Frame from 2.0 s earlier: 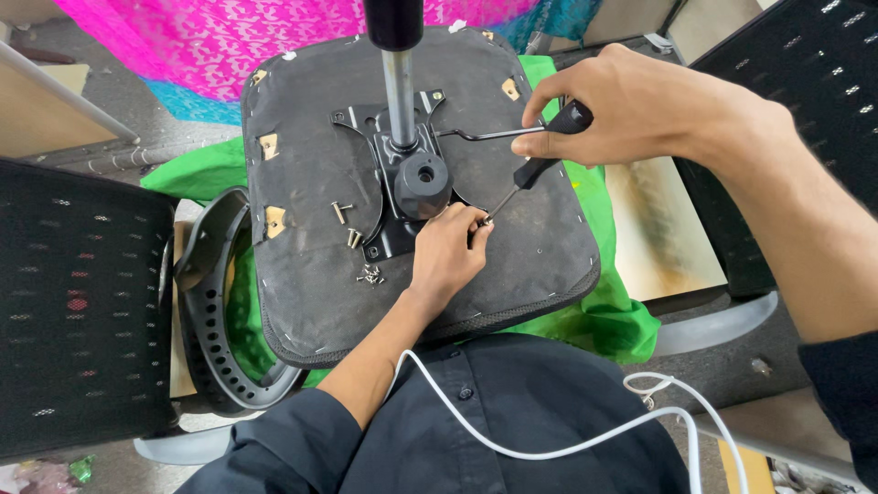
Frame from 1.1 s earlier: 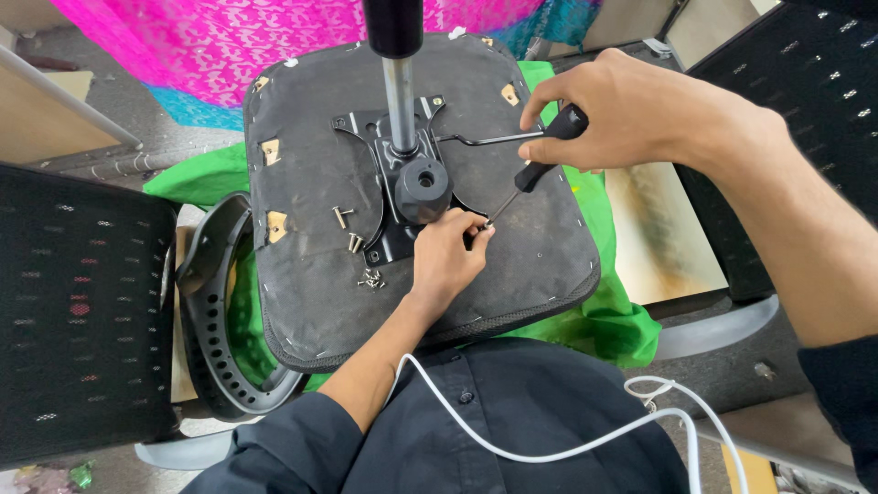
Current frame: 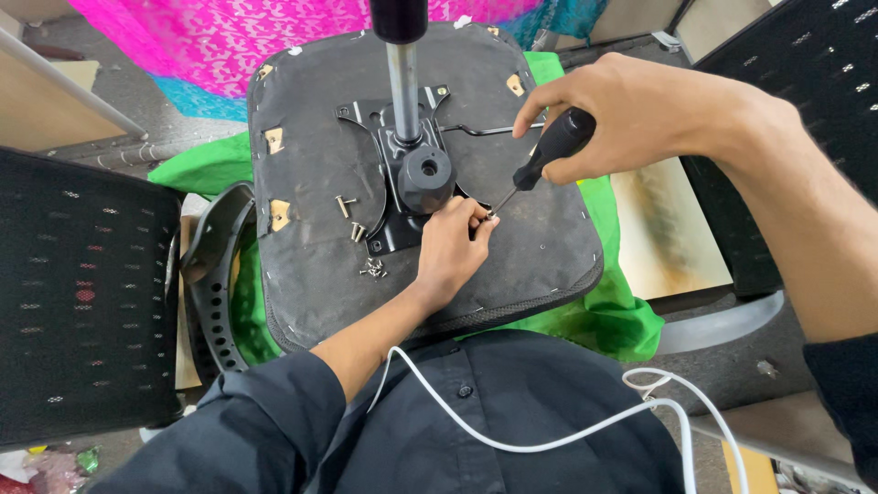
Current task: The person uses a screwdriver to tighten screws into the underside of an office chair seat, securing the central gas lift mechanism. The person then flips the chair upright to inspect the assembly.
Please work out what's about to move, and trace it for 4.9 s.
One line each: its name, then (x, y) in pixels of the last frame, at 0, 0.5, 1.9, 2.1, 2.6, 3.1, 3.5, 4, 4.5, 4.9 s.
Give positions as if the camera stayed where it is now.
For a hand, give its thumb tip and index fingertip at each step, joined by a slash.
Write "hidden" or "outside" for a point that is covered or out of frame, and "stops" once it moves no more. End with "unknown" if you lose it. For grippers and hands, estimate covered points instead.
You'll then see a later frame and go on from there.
black-handled screwdriver: (535, 167) (533, 167) (537, 164) (538, 164) (537, 165) (537, 165) (538, 164) (541, 151) (569, 163) (543, 197)
silver bolt: (491, 215) (490, 216) (492, 213) (493, 214) (492, 212) (492, 213) (492, 212) (490, 205) (482, 215) (393, 218)
left hand: (495, 221)/(484, 220) (493, 222)/(488, 217) (496, 222)/(488, 215) (494, 221)/(488, 216) (494, 222)/(490, 214) (493, 221)/(487, 214) (492, 223)/(487, 216) (493, 212)/(484, 208) (481, 225)/(475, 215) (392, 226)/(385, 216)
right hand: (552, 178)/(527, 133) (530, 168)/(529, 135) (529, 159)/(538, 114) (540, 167)/(528, 122) (533, 161)/(539, 123) (538, 182)/(515, 132) (534, 157)/(531, 118) (561, 161)/(545, 116) (583, 155)/(589, 127) (588, 149)/(583, 159)

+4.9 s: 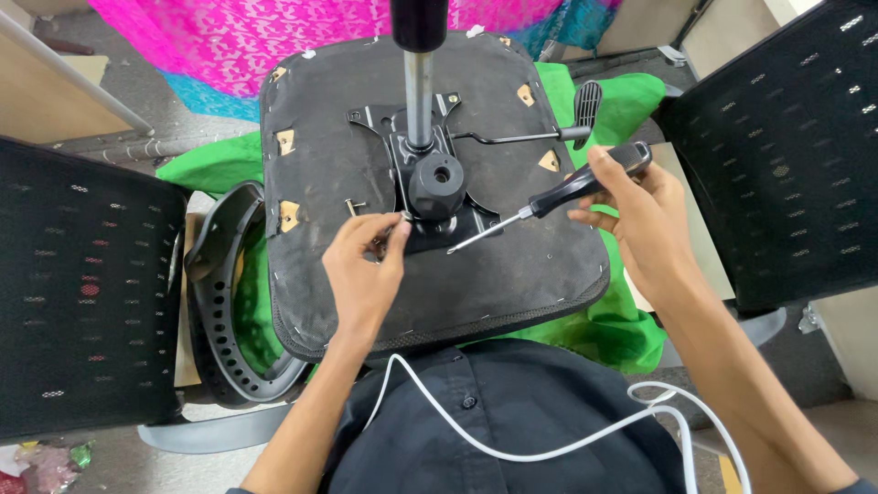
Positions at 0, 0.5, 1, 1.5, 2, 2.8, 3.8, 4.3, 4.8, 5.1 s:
black-handled screwdriver: (551, 200) (525, 207) (556, 150) (501, 54) (472, 30) (467, 29) (461, 35) (456, 27) outside (459, 24)
silver bolt: (403, 217) (330, 218) (362, 211) hidden hidden hidden hidden hidden hidden hidden
left hand: (403, 225)/(396, 215) (333, 223)/(323, 217) (357, 199)/(351, 190) (412, 138)/(391, 97) (422, 140)/(407, 118) stops
right hand: (598, 155)/(592, 165) (565, 163)/(554, 173) (614, 91)/(588, 103) (519, 16)/(535, 16) outside outside (460, 15)/outside outside outside (450, 6)/outside

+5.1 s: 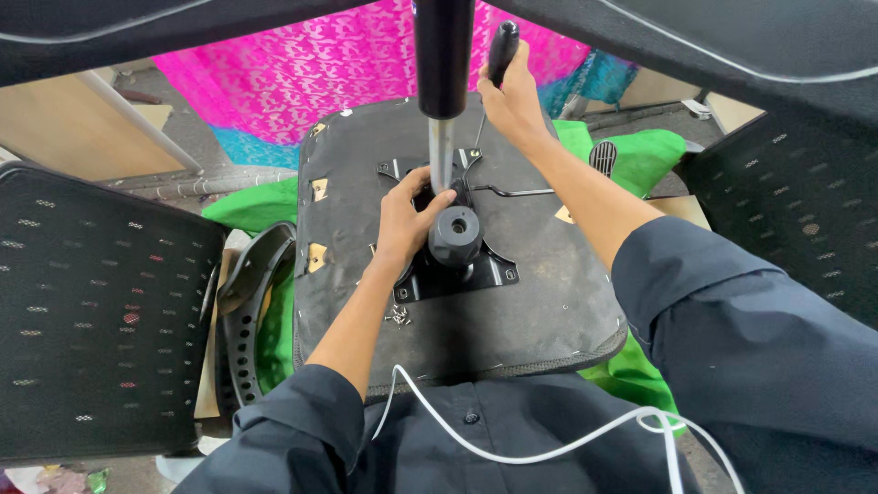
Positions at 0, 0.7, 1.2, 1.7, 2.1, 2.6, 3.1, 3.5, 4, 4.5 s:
right hand: (483, 69)/(499, 49) (483, 85)/(496, 62) (481, 83)/(492, 60) (482, 86)/(497, 67) (483, 87)/(493, 62) (479, 81)/(494, 65) (481, 76)/(490, 63) (480, 78)/(491, 64) (477, 78)/(488, 63) (475, 83)/(482, 60)

